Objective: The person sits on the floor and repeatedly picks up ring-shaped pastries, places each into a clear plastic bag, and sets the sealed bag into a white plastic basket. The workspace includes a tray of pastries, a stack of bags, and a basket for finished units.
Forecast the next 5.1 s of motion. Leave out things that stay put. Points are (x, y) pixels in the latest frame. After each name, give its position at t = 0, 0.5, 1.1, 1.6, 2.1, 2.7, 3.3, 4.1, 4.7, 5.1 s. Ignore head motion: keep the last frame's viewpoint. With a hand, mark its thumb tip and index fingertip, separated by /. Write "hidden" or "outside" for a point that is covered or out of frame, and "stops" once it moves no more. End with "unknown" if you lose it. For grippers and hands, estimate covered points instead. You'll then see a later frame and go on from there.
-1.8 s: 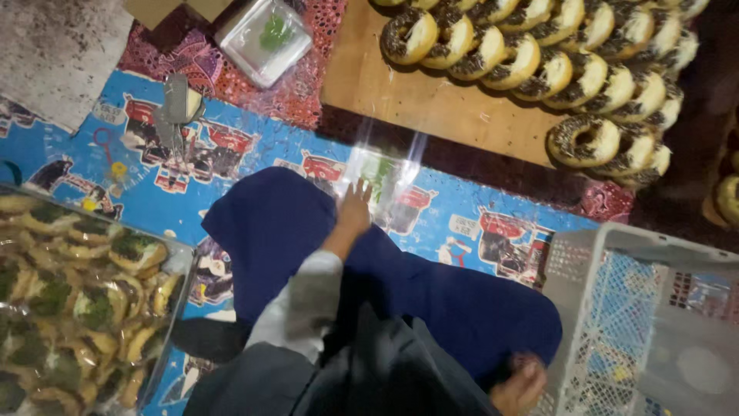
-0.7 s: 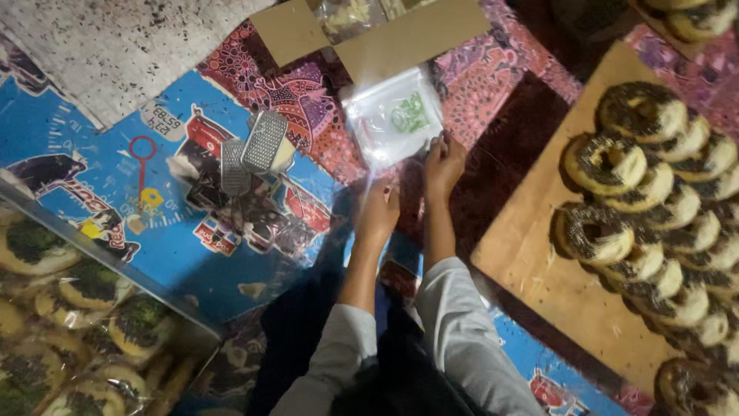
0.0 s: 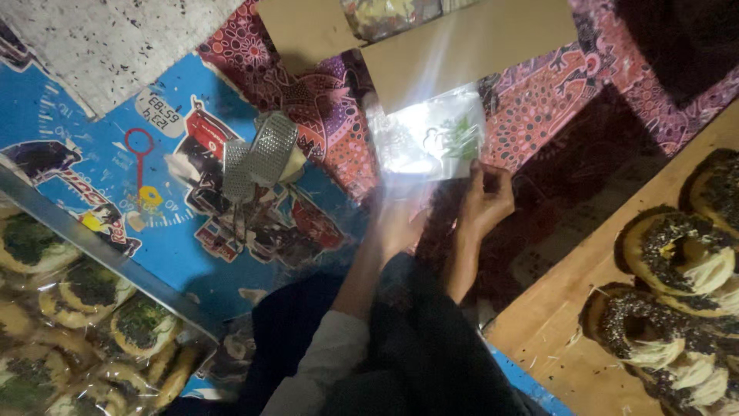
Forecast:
ring pastry with chocolate sprinkles: (642, 332) (642, 332) (642, 332) (642, 332) (642, 332) (642, 332) (642, 332) (642, 332) (589, 403) (531, 362)
small bunch of clear plastic bags: (431, 136) (430, 139) (451, 145) (451, 212) (372, 393) (381, 364) (485, 372) (464, 357) stops
clear plastic bag with green logo: hidden hidden hidden hidden hidden hidden hidden (505, 326) (465, 271) (505, 320)
left hand: (427, 211)/(423, 184) (443, 221)/(431, 179) (445, 181)/(450, 193) (452, 220)/(439, 211) (348, 383)/(341, 363) (387, 365)/(391, 355) (488, 387)/(505, 368) (501, 308)/(503, 285) (425, 247)/(466, 239) (472, 308)/(512, 291)
right hand: (477, 165)/(480, 168) (475, 162)/(477, 164) (493, 171)/(486, 162) (439, 271)/(468, 248) (396, 367)/(394, 356) (404, 356)/(404, 345) (493, 357)/(492, 345) (537, 348)/(537, 333) (557, 380)/(607, 355) (509, 390)/(570, 372)

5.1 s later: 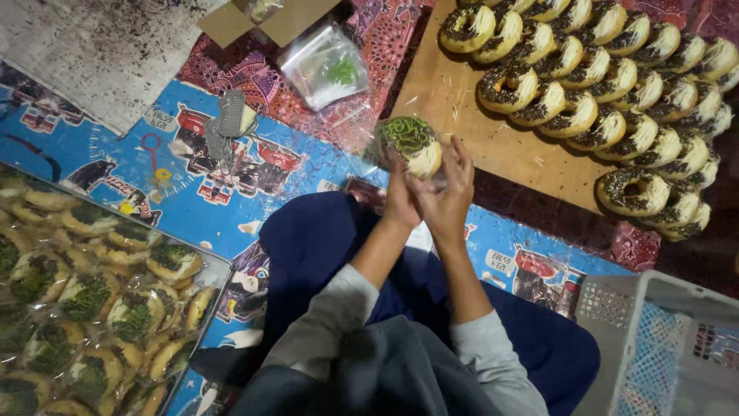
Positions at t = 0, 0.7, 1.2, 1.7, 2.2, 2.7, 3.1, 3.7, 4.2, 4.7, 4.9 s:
ring pastry with chocolate sprinkles: (409, 146) (340, 247) (336, 258) (340, 253) (335, 234) (389, 228) (468, 249) (467, 240) (466, 233) stops
clear plastic bag with green logo: (398, 141) (341, 247) (337, 257) (341, 253) (336, 234) (390, 229) (467, 250) (466, 241) (465, 233) stops
clear plastic bag with green logo: hidden hidden hidden hidden hidden hidden hidden (382, 155) (422, 160) (425, 163) (449, 163)
left hand: (385, 153)/(414, 138) (326, 237)/(335, 232) (326, 241)/(329, 235) (304, 228)/(309, 217) (309, 237)/(308, 245) (362, 225)/(361, 228) (351, 135)/(333, 138) (370, 164)/(368, 156) (413, 161)/(413, 149) (418, 163)/(425, 153) (427, 146)/(430, 142)
right hand: (413, 181)/(441, 146) (361, 242)/(365, 232) (339, 238)/(330, 218) (362, 249)/(354, 234) (364, 218)/(370, 229) (406, 223)/(407, 216) (483, 236)/(488, 231) (388, 168)/(388, 161) (433, 174)/(436, 165) (465, 161)/(478, 137) (483, 173)/(483, 163)

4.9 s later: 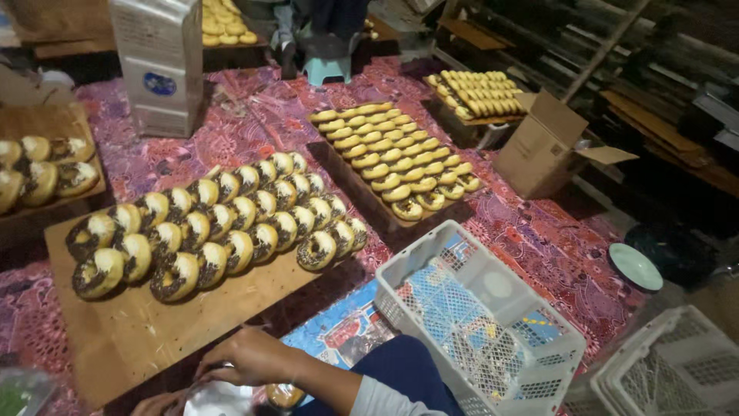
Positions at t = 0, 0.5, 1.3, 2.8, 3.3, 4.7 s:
ring pastry with chocolate sprinkles: (174, 277) (174, 277) (174, 277) outside outside outside
clear plastic bag with green logo: (202, 384) (190, 386) (148, 376) outside outside outside
left hand: (183, 382)/(184, 375) (188, 383)/(187, 376) (158, 369)/(143, 357) outside outside outside
right hand: (212, 381)/(205, 374) (220, 368)/(210, 358) (189, 398)/(169, 380) outside outside outside

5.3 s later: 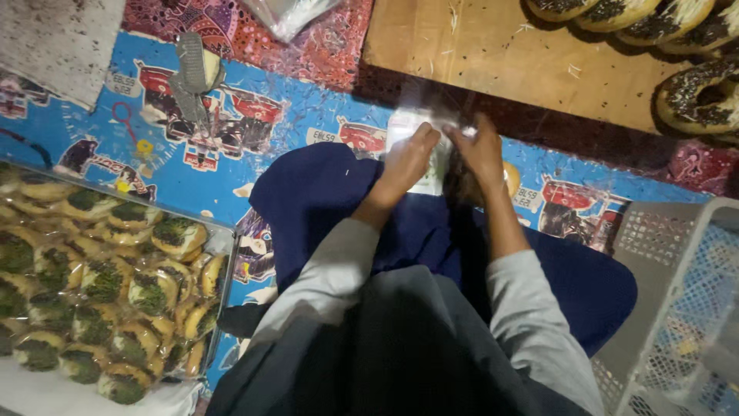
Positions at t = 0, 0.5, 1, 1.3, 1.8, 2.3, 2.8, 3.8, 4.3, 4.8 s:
ring pastry with chocolate sprinkles: (562, 5) (562, 5) (562, 5) outside (455, 66) (389, 124) (305, 235) (319, 212) (328, 208) (331, 196)
clear plastic bag with green logo: (430, 139) (443, 141) (438, 64) (415, 49) (446, 53) (390, 111) (319, 225) (331, 203) (338, 201) (336, 192)
left hand: (427, 147)/(431, 136) (440, 123)/(438, 111) (425, 42)/(423, 33) (371, 31)/(402, 23) (418, 65)/(441, 38) (415, 185)/(412, 155) (305, 195)/(311, 188) (312, 197)/(314, 187) (319, 207)/(318, 193) (299, 199)/(311, 202)
right hand: (453, 134)/(469, 122) (466, 145)/(466, 117) (512, 72)/(536, 42) (542, 31)/outside (441, 110)/(491, 47) (410, 154)/(420, 100) (330, 215)/(318, 199) (386, 187)/(387, 167) (379, 227)/(384, 176) (385, 176)/(383, 182)

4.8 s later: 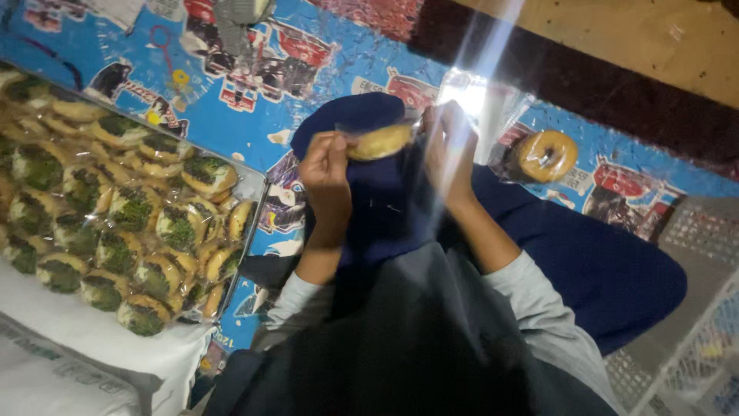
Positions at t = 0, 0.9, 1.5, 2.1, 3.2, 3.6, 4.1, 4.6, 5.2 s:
ring pastry with chocolate sprinkles: hidden (551, 151) (722, 202) (672, 353) (737, 388) stops
ring pastry with chocolate sprinkles: (547, 156) (536, 149) (632, 204) (635, 338) (628, 341) (649, 350) (630, 338) (637, 338) (554, 299)
ring pastry with chocolate sprinkles: (379, 142) (541, 145) (637, 226) (645, 339) (615, 316) (622, 321) (603, 335) (607, 330) (566, 310)
small bunch of clear plastic bags: (477, 113) (477, 113) (477, 113) (457, 94) (481, 69) stops
clear plastic bag with green logo: hidden (551, 151) (722, 202) (672, 353) (737, 388) stops
clear plastic bag with green logo: (544, 156) (539, 149) (649, 207) (645, 341) (660, 358) (696, 376) (677, 364) (691, 368) (589, 317)
clear plastic bag with green logo: (379, 141) (555, 145) (691, 237) (663, 345) (635, 327) (640, 331) (616, 343) (619, 336) (573, 314)
left hand: (341, 143)/(352, 148) (519, 144)/(502, 141) (523, 160)/(528, 149) (439, 71)/(439, 68) (599, 299)/(606, 282) (599, 298)/(598, 288) (578, 303)/(582, 297) (577, 310)/(580, 303) (569, 292)/(560, 283)
right hand: (431, 129)/(426, 137) (551, 144)/(568, 130) (627, 235)/(638, 197) (621, 349)/(629, 350) (618, 338)/(632, 340) (636, 345)/(649, 347) (614, 334)/(625, 333) (622, 337)/(634, 338) (624, 347)/(621, 346)

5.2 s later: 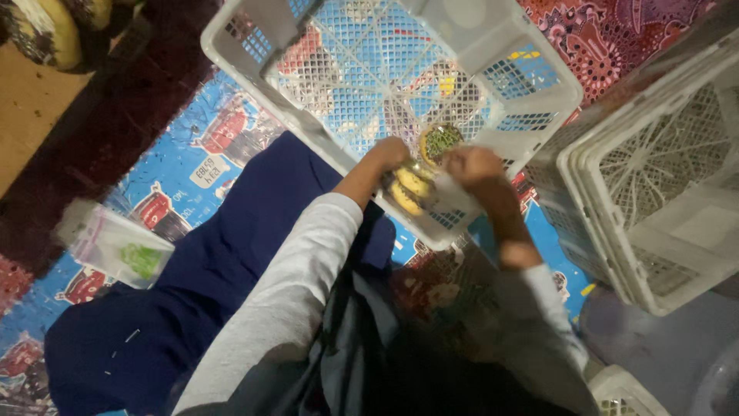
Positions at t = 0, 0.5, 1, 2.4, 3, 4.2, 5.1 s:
ring pastry with chocolate sprinkles: (440, 144) (446, 131) (396, 188) (396, 188) (396, 188) (396, 188) hidden
ring pastry with chocolate sprinkles: (404, 196) (411, 190) hidden (366, 220) stops
ring pastry with chocolate sprinkles: hidden hidden hidden outside outside outside (150, 412)
clear plastic bag with green logo: (440, 144) (446, 131) (396, 188) (396, 188) (396, 188) (396, 188) hidden
clear plastic bag with green logo: (415, 180) (426, 176) hidden (398, 180) (398, 180) (398, 180) hidden
clear plastic bag with green logo: (404, 196) (411, 190) hidden (366, 220) stops
clear plastic bag with green logo: hidden hidden hidden (62, 283) outside outside (160, 401)
left hand: (412, 164)/(406, 165) (429, 161)/(417, 159) (350, 159)/(350, 139) (82, 284)/(64, 285) outside (66, 321)/(32, 324) (141, 396)/(136, 389)
right hand: (447, 163)/(448, 163) (433, 141)/(448, 117) (423, 208)/(418, 154) (82, 280)/(55, 274) (14, 140)/outside (5, 312)/outside (115, 396)/(96, 400)

